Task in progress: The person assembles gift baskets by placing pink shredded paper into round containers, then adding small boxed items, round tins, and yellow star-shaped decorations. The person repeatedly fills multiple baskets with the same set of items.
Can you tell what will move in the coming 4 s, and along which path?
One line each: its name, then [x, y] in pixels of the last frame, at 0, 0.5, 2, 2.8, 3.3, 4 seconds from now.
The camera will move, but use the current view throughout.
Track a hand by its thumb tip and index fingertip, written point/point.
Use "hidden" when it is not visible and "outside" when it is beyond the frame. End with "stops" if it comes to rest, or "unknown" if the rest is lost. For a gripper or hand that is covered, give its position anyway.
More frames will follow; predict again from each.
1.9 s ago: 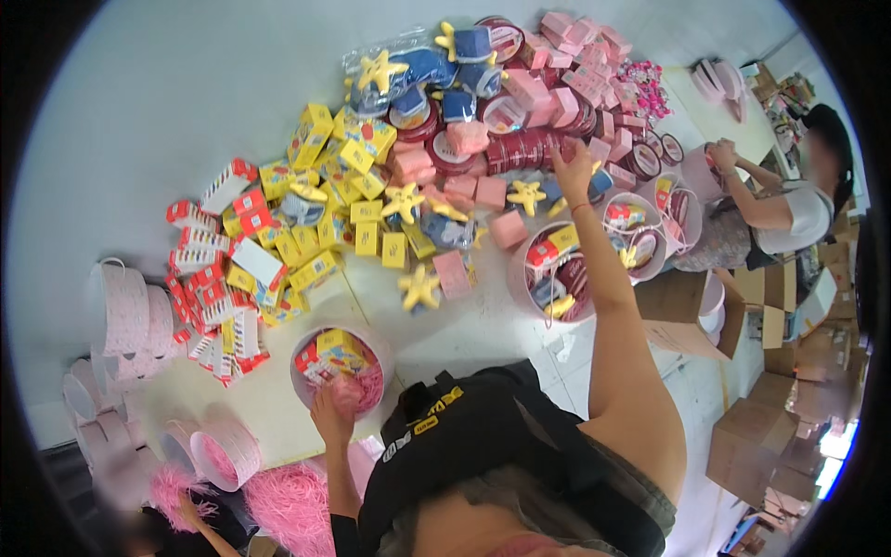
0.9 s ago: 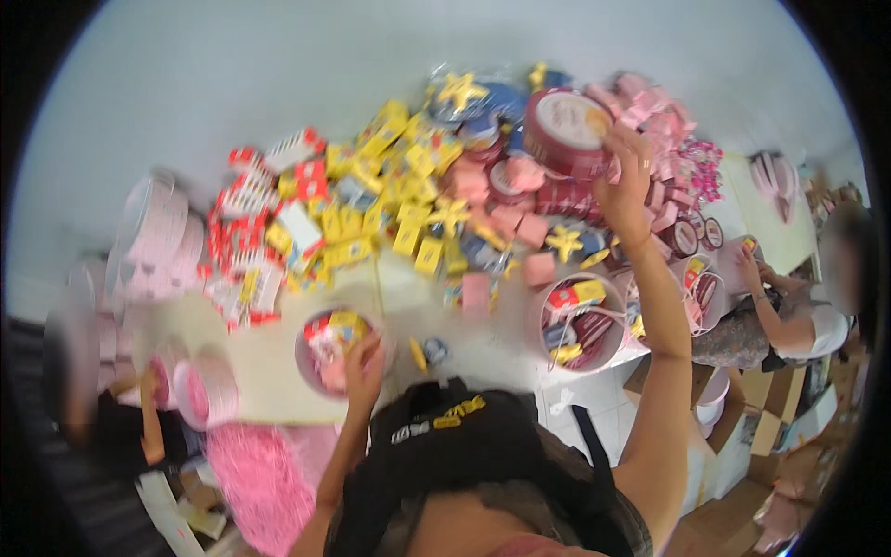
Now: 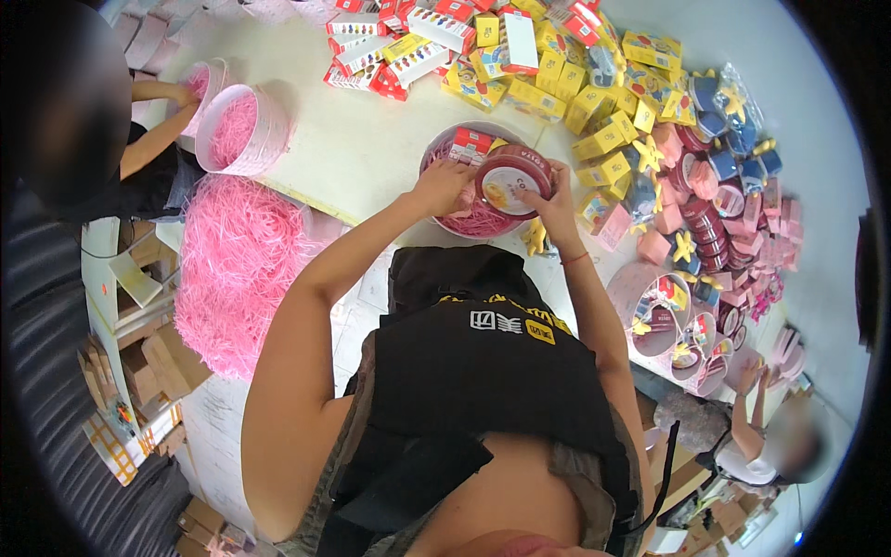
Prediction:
round pink gift basket: [476, 180] [476, 180] [482, 198] [596, 281] [644, 311] [637, 307]
round maroon tin: [514, 182] [486, 200] [495, 212] [597, 293] [641, 326] hidden
small pink wrapped gift: [459, 200] [451, 200] [442, 206] [554, 273] [612, 299] hidden
blue roll with yellow star: [539, 238] [539, 238] [559, 249] [672, 383] [698, 381] [674, 218]
round pink gift basket: [242, 130] [242, 130] [242, 130] [242, 130] [242, 130] [485, 199]
left hand: [467, 201]/[473, 177] [444, 201]/[460, 178] [425, 208]/[414, 167] [549, 271]/[555, 239] [607, 301]/[605, 263] [535, 213]/[532, 192]
right hand: [517, 192]/[541, 163] [507, 200]/[502, 166] [536, 253]/[562, 238] [669, 395]/[668, 380] [694, 395]/[695, 386] [675, 224]/[686, 227]

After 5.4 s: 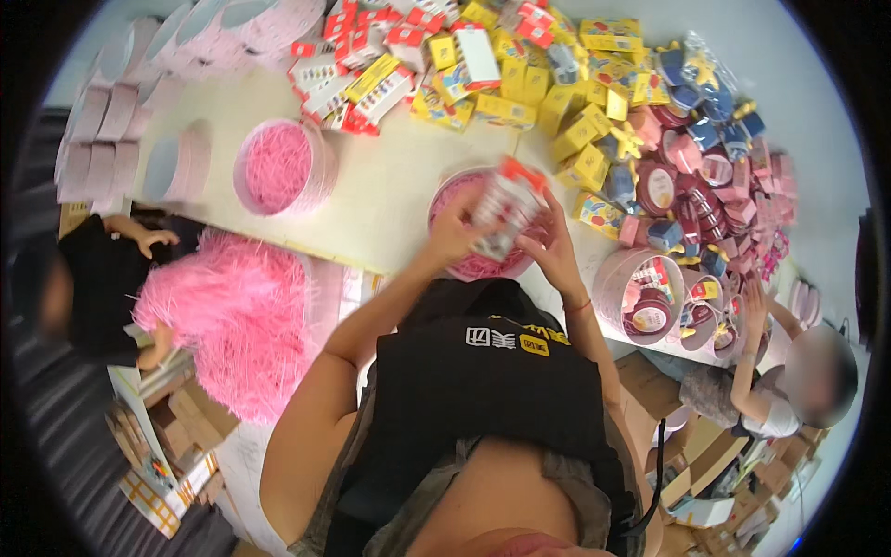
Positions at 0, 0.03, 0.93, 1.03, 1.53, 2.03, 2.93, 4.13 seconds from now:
red and white box: [507, 209] [522, 227] [498, 217] [495, 217] [492, 219] [497, 230] [489, 213] [492, 210]
yellow printed box: hidden hidden [584, 170] [584, 170] [584, 170] [599, 170] [523, 211] [557, 221]
left hand: [487, 209]/[477, 173] [504, 251]/[502, 210] [487, 181]/[491, 173] [487, 181]/[491, 173] [482, 224]/[495, 189] [484, 238]/[500, 209] [486, 214]/[492, 184] [489, 213]/[494, 182]
right hand: [524, 239]/[540, 204] [513, 242]/[529, 199] [500, 221]/[500, 196] [496, 224]/[495, 196] [508, 216]/[517, 194] [620, 178]/[630, 171] [546, 243]/[543, 231] [583, 241]/[591, 219]

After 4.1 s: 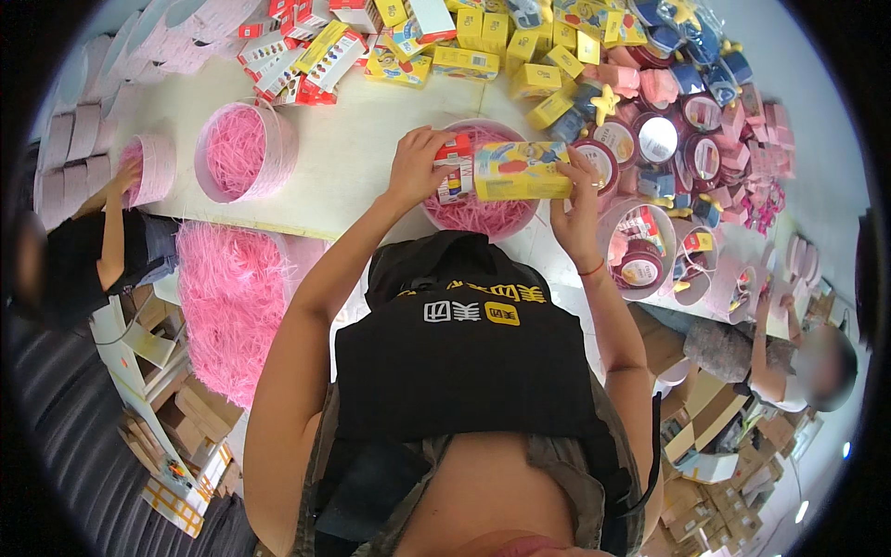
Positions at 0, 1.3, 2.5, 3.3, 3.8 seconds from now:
red and white box: [454, 166] [482, 159] [473, 171] [486, 157] [487, 154]
yellow printed box: [522, 170] [514, 172] [510, 194] [527, 160] [532, 155]
left hand: [451, 169]/[453, 136] [477, 159]/[494, 133] [465, 185]/[483, 139] [475, 164]/[497, 133] [479, 166]/[492, 128]
right hand: [555, 190]/[559, 165] [474, 185]/[520, 189] [497, 195]/[491, 151] [522, 180]/[529, 143] [587, 114]/[610, 82]

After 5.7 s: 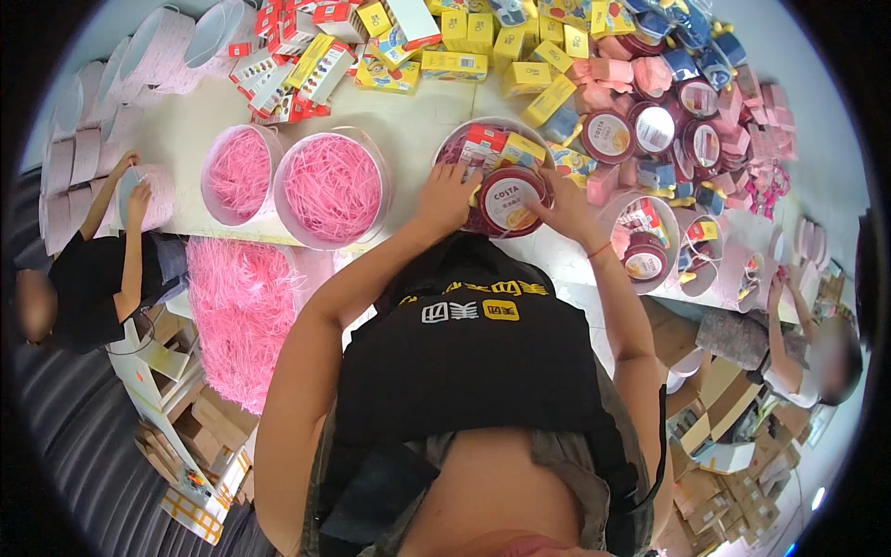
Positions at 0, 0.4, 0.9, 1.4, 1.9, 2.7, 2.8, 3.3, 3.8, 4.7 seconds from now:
round pink gift basket: [638, 241] [638, 241] [638, 241] [638, 241] [638, 241] [627, 247] [627, 247] [648, 284] [670, 264] [703, 260]
round maroon tin: [643, 259] [643, 259] [643, 259] [643, 259] [643, 259] [633, 263] [634, 263] [662, 283] [681, 271] [695, 268]
small pink wrapped gift: [616, 242] [616, 242] [616, 242] [616, 242] [616, 242] [596, 245] [597, 246] [630, 303] [648, 276] hidden
round pink gift basket: [493, 174] [493, 174] [493, 174] [493, 174] [490, 182] [537, 231] [539, 231] [564, 258] [611, 274] [646, 257]
red and white box: [482, 148] [482, 148] [482, 148] [482, 148] [480, 149] [533, 197] [535, 198] [564, 228] [622, 247] [657, 235]
yellow printed box: [523, 152] [523, 152] [523, 152] [523, 152] [524, 165] [568, 209] [569, 209] [586, 231] [627, 257] [660, 246]
blue roll with yellow star: [471, 181] [474, 199] [470, 196] [465, 197] [459, 198] [517, 247] [520, 248] [551, 274] [600, 281] [637, 266]
round maroon tin: [512, 201] [524, 180] [510, 202] [502, 208] [511, 205] [561, 249] [563, 249] [588, 270] [630, 288] [660, 277]
left hand: [462, 200]/[476, 172] [467, 201]/[480, 179] [458, 198]/[478, 171] [483, 215]/[489, 170] [446, 177]/[434, 139] [481, 236]/[481, 208] [483, 239]/[482, 210] [506, 272]/[510, 228] [555, 283]/[562, 240] [410, 201]/[381, 179]
right hand: [527, 207]/[540, 171] [533, 195]/[547, 175] [513, 206]/[522, 173] [516, 202]/[520, 179] [578, 220]/[572, 213] [644, 275]/[663, 265] [645, 278]/[663, 267] [681, 284]/[687, 279] [699, 281]/[705, 274] [695, 254]/[701, 248]

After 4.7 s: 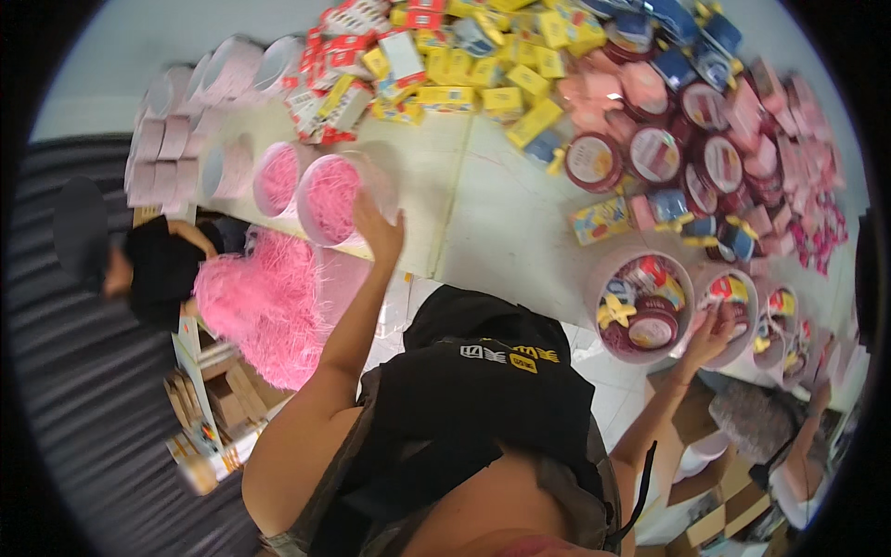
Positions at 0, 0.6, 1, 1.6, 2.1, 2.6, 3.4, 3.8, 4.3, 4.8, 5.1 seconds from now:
round pink gift basket: [343, 198] [468, 198] [447, 192] stops
red and white box: [348, 110] [348, 110] [367, 115] [428, 178] [435, 197] [431, 166] [434, 166] [409, 161] [394, 148] [394, 148] [423, 161]
yellow printed box: [503, 100] [503, 100] [503, 100] [503, 100] [503, 100] [503, 100] [510, 100] [461, 143] [417, 165] [450, 190] [459, 168]
left hand: [402, 216]/[375, 194] [405, 137]/[397, 122] [364, 144]/[351, 133] [432, 211]/[432, 191] [440, 220]/[446, 181] [437, 176]/[435, 144] [438, 175]/[437, 150] [428, 160]/[433, 143] [440, 195]/[422, 154] [439, 204]/[445, 175] [441, 177]/[448, 146]
right hand: [712, 305]/[721, 299] [517, 195]/[527, 178] [504, 188]/[517, 173] [446, 182]/[455, 169] [439, 201]/[451, 161] [441, 169]/[445, 148] [524, 112]/[533, 96] [499, 158]/[508, 146] [435, 186]/[459, 149] [472, 187]/[483, 158] [479, 185]/[475, 152]

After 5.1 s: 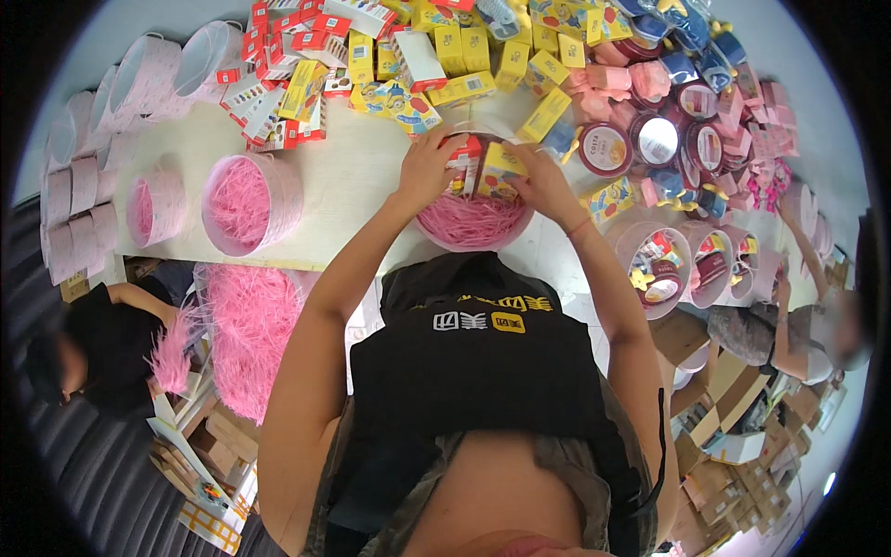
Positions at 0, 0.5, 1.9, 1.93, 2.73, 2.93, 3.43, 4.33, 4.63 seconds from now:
blue roll with yellow star: [561, 141] [561, 141] [519, 176] [509, 181] [463, 215] [462, 213] [470, 219] [451, 211] [450, 198]
round maroon tin: [604, 149] [604, 149] [633, 215] [625, 213] [530, 207] [515, 178] [501, 198] [488, 211] [494, 199]
left hand: [456, 174]/[465, 139] [451, 176]/[458, 144] [512, 162]/[518, 135] [496, 166]/[502, 141] [452, 228]/[462, 195] [449, 221]/[460, 193] [462, 224]/[466, 186] [443, 222]/[451, 194] [444, 217]/[438, 186]
right hand: [511, 183]/[506, 148] [501, 179]/[498, 159] [647, 220]/[644, 209] [641, 219]/[638, 208] [538, 198]/[555, 165] [541, 166]/[541, 148] [534, 204]/[534, 177] [504, 208]/[499, 172] [521, 202]/[523, 179]

